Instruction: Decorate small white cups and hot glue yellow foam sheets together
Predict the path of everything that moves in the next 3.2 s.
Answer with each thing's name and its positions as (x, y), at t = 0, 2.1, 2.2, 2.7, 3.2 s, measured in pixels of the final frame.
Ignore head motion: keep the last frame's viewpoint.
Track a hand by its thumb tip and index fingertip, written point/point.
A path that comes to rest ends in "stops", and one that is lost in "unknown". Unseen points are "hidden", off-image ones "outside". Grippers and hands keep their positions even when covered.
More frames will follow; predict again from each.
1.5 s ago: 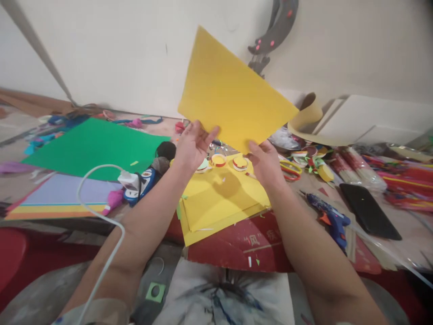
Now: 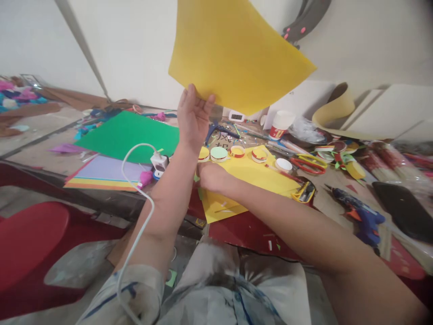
yellow foam sheet: (233, 54) (248, 63) (248, 63) (246, 67) (245, 69)
small light green scrap: (200, 193) (199, 180) stops
left hand: (192, 86)/(196, 77) (184, 81)/(184, 66) (185, 81)/(185, 67) (187, 81)/(185, 68) (185, 82)/(192, 67)
right hand: (198, 184)/(199, 179) (200, 169)/(193, 168) (201, 169)/(194, 169) (200, 169)/(194, 168) (193, 169)/(190, 166)

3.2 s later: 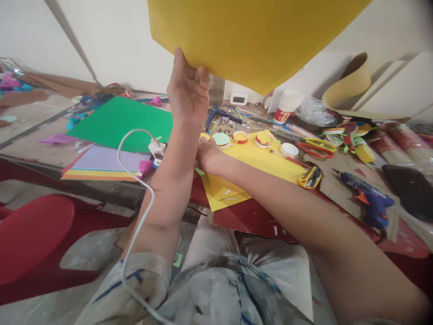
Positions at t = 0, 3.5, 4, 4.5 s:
yellow foam sheet: (250, 34) (219, 25) (225, 25) (226, 25)
small light green scrap: (200, 171) hidden hidden (203, 139)
left hand: (179, 54)/(186, 35) (161, 49)/(167, 27) (162, 44)/(167, 19) (171, 47)/(175, 25)

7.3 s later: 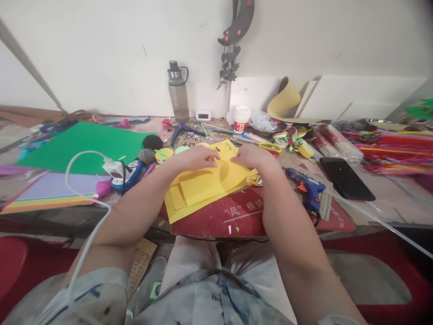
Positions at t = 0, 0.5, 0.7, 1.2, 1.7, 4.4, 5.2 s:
left hand: (216, 165)/(219, 161) (206, 183)/(216, 172) (216, 180)/(217, 168) (219, 177)/(217, 168) (226, 176)/(219, 170) (205, 153)/(201, 158) (193, 166)/(192, 162)
right hand: (232, 160)/(239, 165) (229, 151)/(236, 153) (226, 151)/(228, 155) (225, 154)/(226, 156) (231, 136)/(227, 137) (229, 135)/(234, 124) (208, 170)/(209, 168)

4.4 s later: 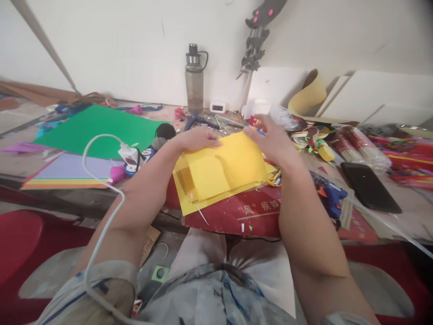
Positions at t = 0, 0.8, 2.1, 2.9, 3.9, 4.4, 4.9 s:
yellow foam sheet: (225, 165) (214, 174) (221, 174) (218, 180) (223, 170) (222, 170) (218, 168)
left hand: (221, 145)/(215, 151) (205, 158)/(204, 154) (222, 169)/(218, 161) (225, 175)/(215, 160) (227, 175)/(208, 155) (228, 173)/(203, 173) (227, 169)/(201, 169)
right hand: (249, 129)/(255, 117) (221, 164)/(221, 161) (226, 166)/(222, 159) (222, 174)/(220, 160) (243, 162)/(240, 157) (242, 161)/(241, 156) (226, 168)/(228, 162)

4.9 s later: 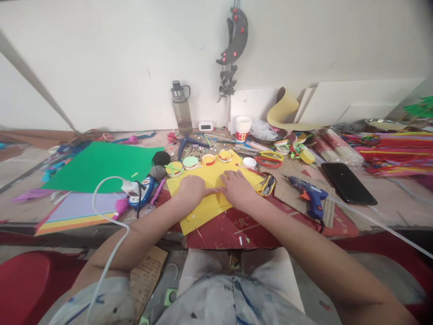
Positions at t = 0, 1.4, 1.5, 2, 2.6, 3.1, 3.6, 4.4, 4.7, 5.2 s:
yellow foam sheet: (213, 186) (217, 195) (217, 195) (217, 195) (220, 191) (219, 179) (219, 180) (222, 184) (223, 168) (225, 169)
left hand: (222, 187)/(199, 188) (228, 185)/(227, 177) (228, 190)/(227, 180) (231, 188)/(228, 180) (224, 185)/(228, 187) (215, 168)/(217, 168) (214, 176)/(213, 170) (216, 166)/(213, 169) (211, 152)/(207, 155) (213, 154)/(214, 156)
right hand: (220, 185)/(222, 178) (237, 193)/(233, 187) (241, 195)/(232, 187) (240, 190)/(235, 190) (238, 174)/(235, 177) (245, 171)/(239, 172) (245, 171)/(241, 171) (246, 172)/(247, 157) (249, 163)/(256, 144) (236, 171)/(235, 166)

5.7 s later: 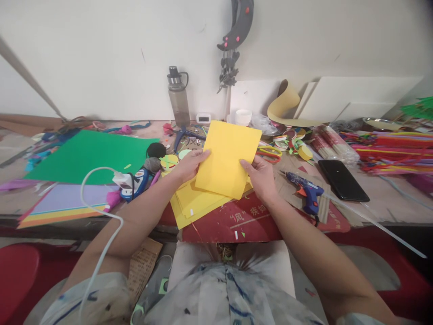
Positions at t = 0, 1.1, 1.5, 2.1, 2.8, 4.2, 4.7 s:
yellow foam sheet: (228, 160) (225, 166) (223, 169) (220, 171) (221, 175) (215, 184) (216, 180)
left hand: (214, 152)/(216, 156) (216, 161)/(216, 163) (209, 168)/(208, 166) (199, 151)/(198, 151) (230, 193)/(225, 174) (222, 173)/(221, 176) (199, 199)/(218, 162)
right hand: (239, 160)/(239, 158) (261, 151)/(256, 154) (256, 155)/(255, 157) (250, 166)/(245, 161) (245, 171)/(240, 174) (224, 184)/(221, 182) (227, 179)/(226, 162)

